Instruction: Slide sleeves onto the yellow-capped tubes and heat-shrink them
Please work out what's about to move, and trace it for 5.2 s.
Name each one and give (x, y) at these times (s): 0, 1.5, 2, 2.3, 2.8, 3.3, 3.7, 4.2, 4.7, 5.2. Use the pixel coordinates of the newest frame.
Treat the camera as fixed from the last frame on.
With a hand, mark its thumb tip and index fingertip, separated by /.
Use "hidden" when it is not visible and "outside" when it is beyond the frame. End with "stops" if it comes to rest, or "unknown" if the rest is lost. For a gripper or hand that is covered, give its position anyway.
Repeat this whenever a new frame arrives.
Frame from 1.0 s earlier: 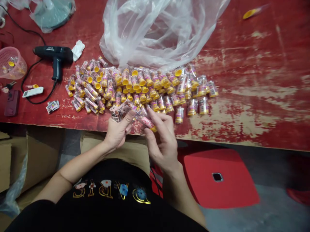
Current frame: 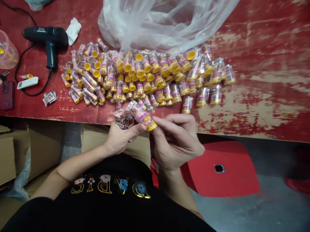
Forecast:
bundle of printed shrink sleeves: (124, 119) (81, 92) (88, 87) (89, 84) (110, 105) (102, 105) (103, 105) (105, 107) (109, 107) (109, 111)
large clear plastic bag: (162, 24) outside outside outside outside stops
yellow-capped tube: hidden hidden hidden hidden (144, 76) (146, 97) (135, 109) (153, 108) (149, 113) (135, 115)
left hand: (153, 125)/(138, 126) (90, 83)/(94, 89) (99, 78)/(97, 97) (102, 74)/(98, 92) (125, 96)/(119, 99) (122, 91)/(114, 104) (115, 82)/(114, 103) (118, 87)/(115, 102) (127, 92)/(120, 105) (136, 109)/(126, 108)
right hand: (150, 124)/(155, 117) (129, 17)/(130, 22) unknown

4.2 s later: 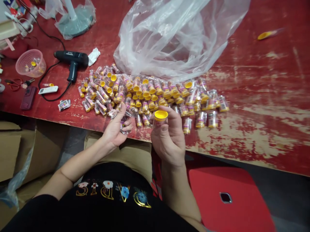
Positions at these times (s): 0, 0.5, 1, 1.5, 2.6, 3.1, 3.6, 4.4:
bundle of printed shrink sleeves: (117, 115) (121, 115) (122, 118) (124, 124) (100, 112) (101, 103) (104, 102) (114, 111)
yellow-capped tube: (160, 119) (156, 122) (145, 123) (143, 122) (119, 79) hidden hidden (119, 76)
left hand: (131, 101)/(126, 112) (139, 105)/(131, 115) (146, 118)/(136, 118) (148, 126)/(140, 124) (109, 104)/(110, 105) (108, 97)/(109, 100) (112, 95)/(111, 95) (126, 101)/(127, 104)
right hand: (162, 126)/(161, 107) (151, 127)/(170, 119) (147, 132)/(152, 117) (148, 128)/(153, 122) (126, 78)/(121, 73) unknown

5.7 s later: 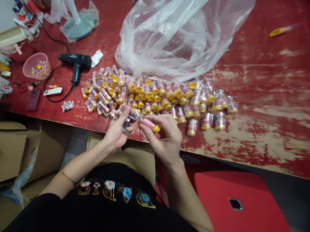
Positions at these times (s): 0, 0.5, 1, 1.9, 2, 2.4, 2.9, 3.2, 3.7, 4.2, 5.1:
bundle of printed shrink sleeves: (120, 116) (122, 116) (129, 122) (125, 118) (114, 109) (92, 106) (89, 95) (91, 90) (149, 41) (123, 69) (117, 113)
large clear plastic bag: (180, 39) (180, 39) (180, 39) (180, 39) (180, 39) (180, 39) (180, 13) (201, 10) (196, 10) (189, 9) (173, 30)
yellow-capped tube: (149, 124) (144, 124) (145, 120) (139, 116) (127, 97) (112, 75) hidden hidden hidden hidden hidden
left hand: (136, 106)/(129, 112) (143, 113)/(135, 116) (153, 127)/(143, 124) (146, 120)/(137, 120) (127, 103)/(125, 107) (99, 99)/(100, 100) (98, 89)/(98, 90) (98, 86)/(99, 84) (172, 32)/(160, 46) (144, 58)/(131, 71) (136, 109)/(129, 110)
right hand: (143, 125)/(145, 118) (143, 134)/(153, 119) (152, 129)/(157, 119) (147, 121)/(147, 113) (135, 101)/(132, 95) (117, 74)/(113, 73) (187, 5)/(183, 25) (175, 33)/(171, 42) unknown

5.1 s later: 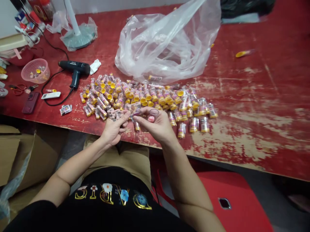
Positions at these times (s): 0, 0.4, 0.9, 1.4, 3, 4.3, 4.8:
bundle of printed shrink sleeves: (117, 115) (116, 115) (117, 115) (120, 116) (125, 121) (89, 107) (85, 105)
large clear plastic bag: (169, 45) (169, 45) (169, 45) (169, 45) (169, 45) (169, 45) (153, 40)
yellow-capped tube: (153, 116) (147, 116) (148, 124) (144, 123) (139, 120) hidden hidden
left hand: (135, 112)/(127, 113) (133, 108)/(125, 113) (134, 105)/(127, 112) (141, 112)/(133, 120) (145, 129)/(137, 132) (96, 102)/(98, 105) (91, 102)/(94, 101)
right hand: (132, 117)/(135, 116) (133, 111)/(136, 115) (141, 128)/(147, 121) (145, 134)/(150, 118) (144, 125)/(147, 125) unknown

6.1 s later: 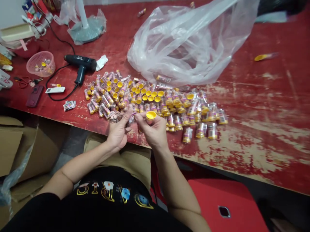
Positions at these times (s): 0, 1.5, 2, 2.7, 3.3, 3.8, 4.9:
bundle of printed shrink sleeves: (118, 117) (121, 120) (121, 119) (121, 119) (122, 120) (128, 121) (128, 122)
yellow-capped tube: (151, 118) (148, 128) (149, 133) (150, 135) (144, 133) (149, 131) (140, 120)
left hand: (137, 109)/(129, 113) (139, 113)/(132, 113) (140, 112)/(133, 115) (138, 112)/(134, 114) (143, 117)/(133, 115) (150, 126)/(139, 119) (145, 122)/(139, 124)
right hand: (136, 115)/(137, 121) (149, 140)/(160, 133) (150, 144)/(160, 136) (154, 143)/(158, 140) (150, 141)/(154, 133) (152, 137)/(158, 129) (148, 127)/(149, 122)

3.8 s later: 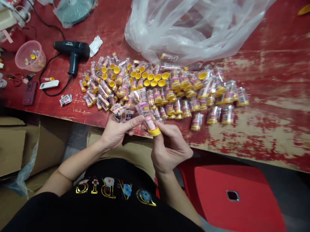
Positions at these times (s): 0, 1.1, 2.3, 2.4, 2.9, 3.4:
bundle of printed shrink sleeves: (123, 114) (124, 115) (123, 112) (120, 111) (94, 96) (155, 29)
large clear plastic bag: (193, 30) (193, 30) (193, 30) (193, 30) (193, 30) outside
yellow-capped tube: (150, 122) (140, 110) (140, 110) (139, 111) (169, 51) hidden
left hand: (149, 118)/(136, 110) (143, 113)/(137, 115) (140, 111)/(126, 93) (135, 106)/(124, 93) (105, 87)/(104, 84) (156, 32)/(161, 27)
right hand: (152, 129)/(159, 120) (148, 118)/(148, 112) (148, 118)/(148, 113) (148, 113)/(146, 107) (174, 41)/(171, 37) (176, 15)/(174, 11)

